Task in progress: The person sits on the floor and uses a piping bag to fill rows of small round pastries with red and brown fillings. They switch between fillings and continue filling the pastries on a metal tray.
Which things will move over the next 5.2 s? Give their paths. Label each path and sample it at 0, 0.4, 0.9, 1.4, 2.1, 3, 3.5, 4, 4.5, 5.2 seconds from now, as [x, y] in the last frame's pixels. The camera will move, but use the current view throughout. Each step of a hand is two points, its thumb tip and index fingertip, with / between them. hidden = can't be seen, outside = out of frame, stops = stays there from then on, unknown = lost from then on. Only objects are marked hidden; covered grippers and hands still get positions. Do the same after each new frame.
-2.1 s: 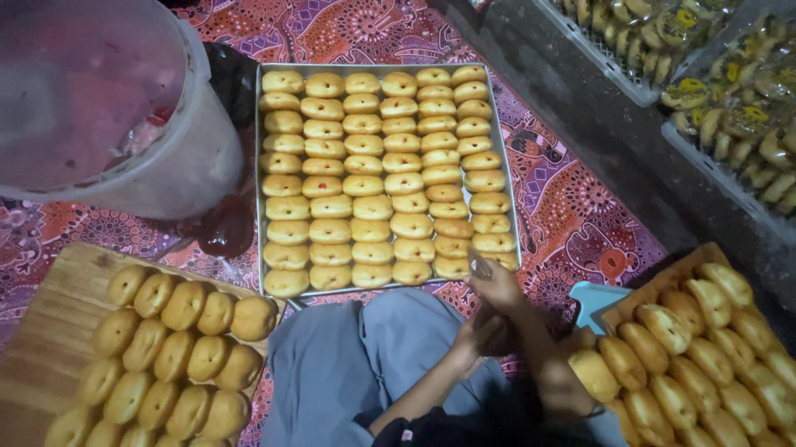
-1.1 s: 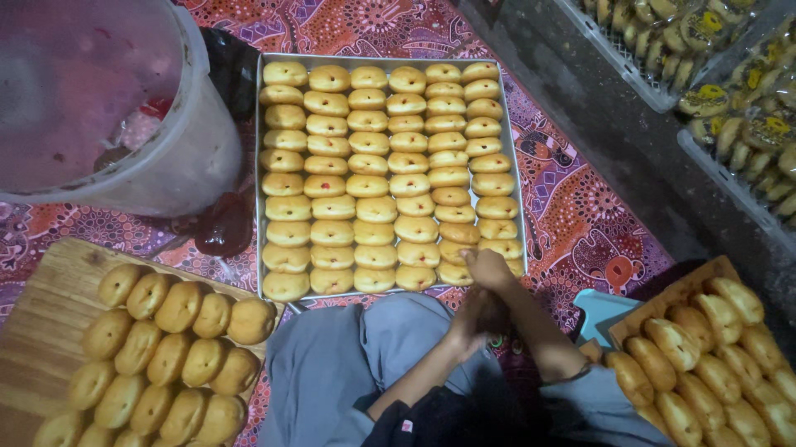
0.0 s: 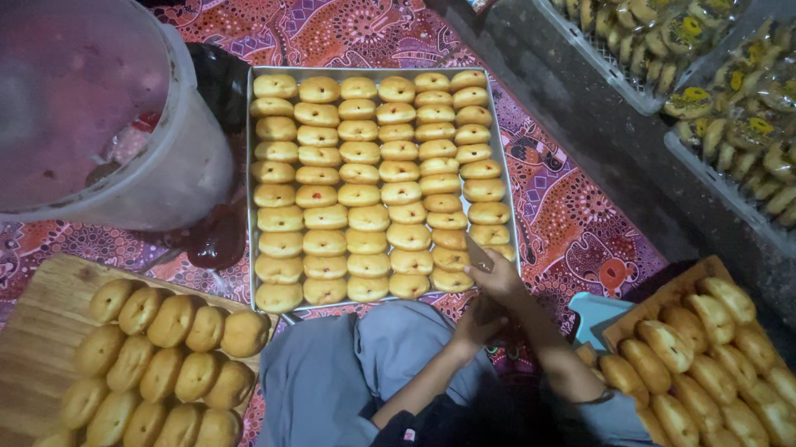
piping bag of brown filling: [490, 296] [492, 292] [496, 284] [494, 284] [500, 282] [493, 260] [494, 261] [494, 267] [495, 255] [502, 239]
left hand: [506, 319]/[496, 292] [505, 317]/[494, 292] [501, 308]/[496, 283] [498, 308]/[496, 281] [498, 303]/[501, 291] [493, 283]/[498, 277] [491, 279]/[494, 273] [486, 289]/[494, 274] [498, 295]/[485, 276] [498, 276]/[499, 258]
right hand: [467, 269]/[472, 255] [472, 269]/[479, 263] [464, 261]/[483, 254] [465, 250]/[479, 262] [472, 250]/[466, 240] [456, 214]/[464, 227] [458, 221]/[468, 239] [477, 253]/[478, 239] [481, 229]/[481, 213] [453, 217]/[454, 212]

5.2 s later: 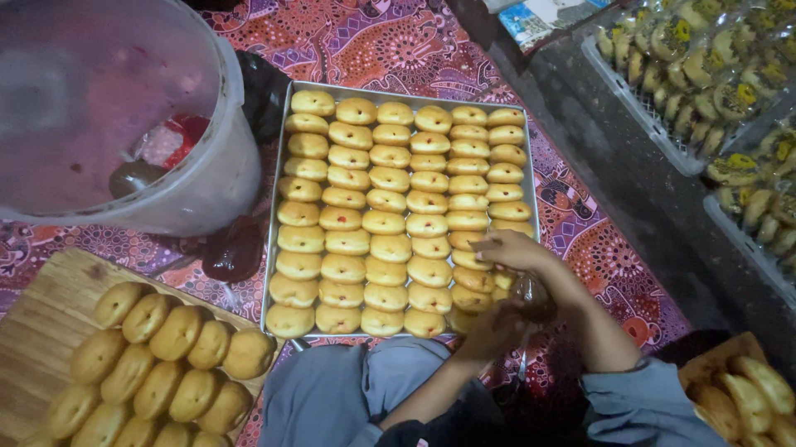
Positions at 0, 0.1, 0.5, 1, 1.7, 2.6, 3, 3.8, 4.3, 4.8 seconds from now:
piping bag of brown filling: [527, 287] [524, 284] [515, 282] [520, 291] [543, 277] [523, 254] [520, 259] [529, 272] [514, 302] [516, 303]
left hand: [520, 325]/[522, 306] [519, 322]/[519, 302] [516, 314]/[518, 297] [520, 318]/[528, 308] [530, 315]/[533, 299] [526, 289]/[535, 280] [528, 300]/[539, 283] [526, 308]/[527, 295] [516, 322]/[514, 299] [506, 352]/[507, 319]
right hand: [478, 257]/[479, 251] [475, 255]/[479, 249] [468, 255]/[484, 254] [473, 255]/[478, 256] [490, 244]/[500, 243] [473, 229]/[487, 231] [481, 230]/[496, 237] [498, 228]/[508, 243] [525, 266]/[515, 267] [511, 281]/[525, 255]

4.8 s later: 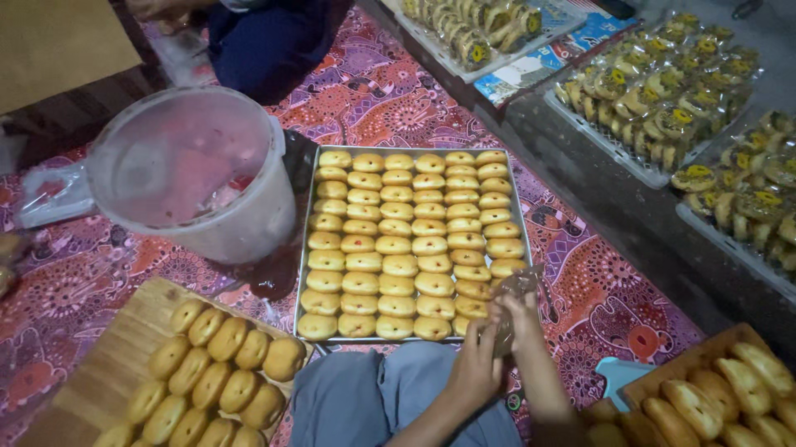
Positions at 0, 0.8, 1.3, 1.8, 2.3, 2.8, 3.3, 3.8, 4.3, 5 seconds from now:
piping bag of brown filling: [506, 313] [504, 246] [507, 245] [502, 245] [503, 241] [502, 229] [496, 232] [498, 228] [492, 210] [482, 208]
left hand: [500, 355]/[496, 322] [319, 334]/[305, 325] [372, 280]/[368, 268] [370, 284]/[367, 272] [362, 282]/[359, 269] stops
right hand: [501, 295]/[513, 273] [490, 234]/[489, 229] [482, 231]/[490, 227] [474, 229]/[490, 228] [481, 228]/[492, 225] [476, 216]/[486, 217] [477, 212]/[493, 220] [484, 211]/[500, 217] [479, 190]/[494, 195] [468, 192]/[477, 205]

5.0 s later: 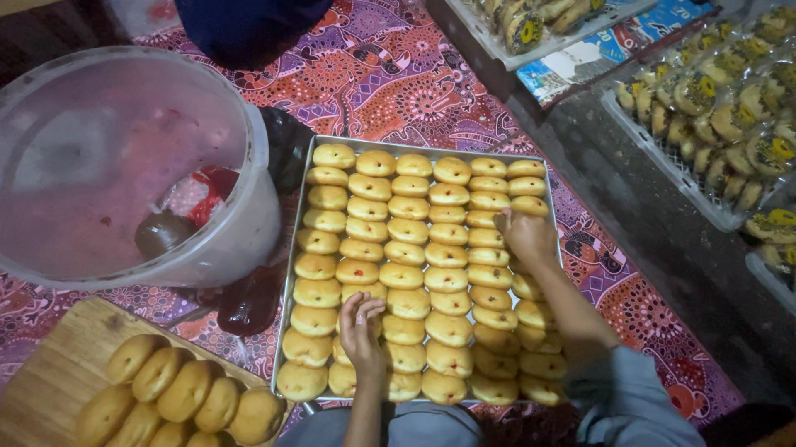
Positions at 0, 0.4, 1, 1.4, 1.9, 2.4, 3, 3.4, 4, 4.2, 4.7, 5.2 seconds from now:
piping bag of brown filling: [514, 232] [517, 232] [548, 228] [540, 211] [523, 212] [512, 212] [523, 207] [525, 208] [526, 194] [523, 194] [529, 199] [530, 204]
left hand: [361, 314]/[360, 294] [361, 313]/[359, 294] [360, 314]/[358, 295] [357, 313]/[356, 293] [354, 312]/[353, 292] [351, 310]/[351, 290] [350, 311]/[349, 291] [351, 310]/[349, 291] [347, 310]/[346, 289] [346, 309]/[345, 288] [340, 306]/[339, 285] [340, 306]/[338, 286]
right hand: [500, 212]/[508, 226] [514, 211]/[519, 224] [564, 222]/[554, 200] [523, 202]/[523, 201] [503, 202]/[512, 198] [493, 191]/[508, 196] [510, 185]/[521, 191] [511, 187]/[522, 194] [518, 169]/[530, 174] [513, 167]/[526, 174] [512, 168]/[520, 183] [512, 173]/[520, 185]

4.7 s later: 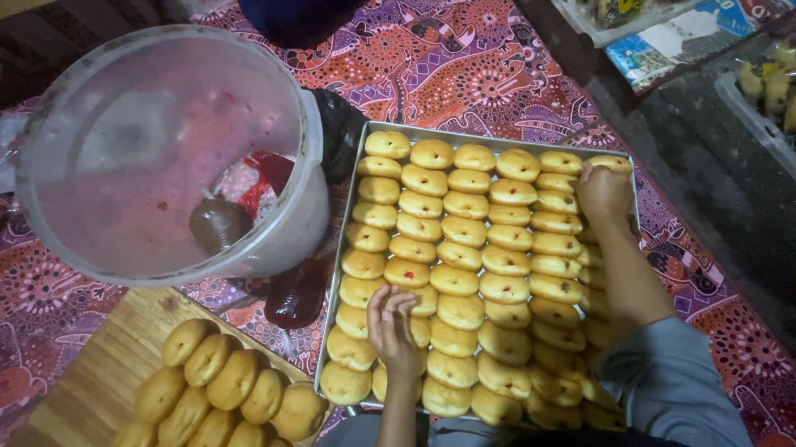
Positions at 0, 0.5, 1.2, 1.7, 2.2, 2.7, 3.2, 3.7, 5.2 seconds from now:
piping bag of brown filling: [602, 201] [603, 206] [661, 269] outside outside outside outside outside outside
left hand: [385, 310]/[385, 286] [386, 310]/[384, 286] [425, 331]/[429, 309] outside outside outside outside outside outside
right hand: [584, 165]/[592, 182] [584, 171]/[591, 184] [740, 232]/[719, 247] outside outside outside outside outside outside

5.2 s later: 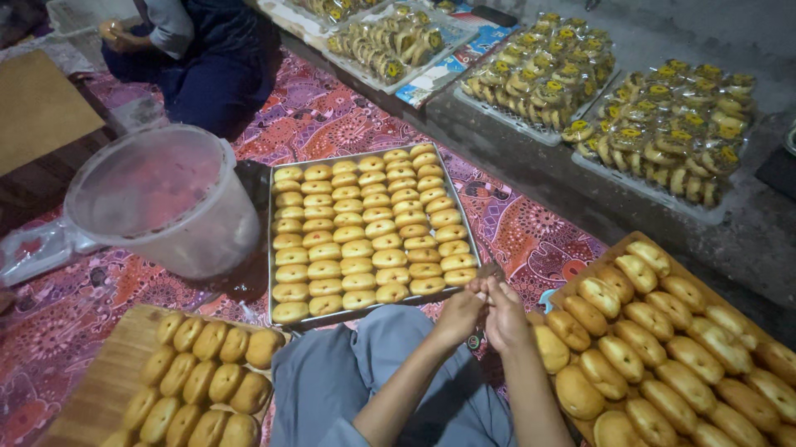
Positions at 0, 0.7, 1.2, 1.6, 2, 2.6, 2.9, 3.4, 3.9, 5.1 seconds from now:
piping bag of brown filling: [486, 293] [476, 289] [479, 288] [456, 280] [451, 243] [425, 158] [417, 149] [413, 152] [411, 157] [423, 161]
left hand: [483, 291]/[489, 308] [476, 328]/[471, 328] [478, 363]/[474, 364] [467, 362]/[466, 362] [379, 317]/[369, 310] [297, 277]/[298, 276] [278, 274]/[275, 269] [269, 279]/[264, 275] [266, 280]/[260, 276] [263, 284]/[259, 279]
right hand: [492, 278]/[484, 288] [474, 271]/[470, 275] [464, 274]/[466, 260] [430, 277]/[440, 258] [433, 251]/[433, 235] [418, 174]/[429, 152] [413, 159]/[417, 143] [417, 159]/[419, 150] [400, 155]/[412, 156] [428, 154]/[431, 156]

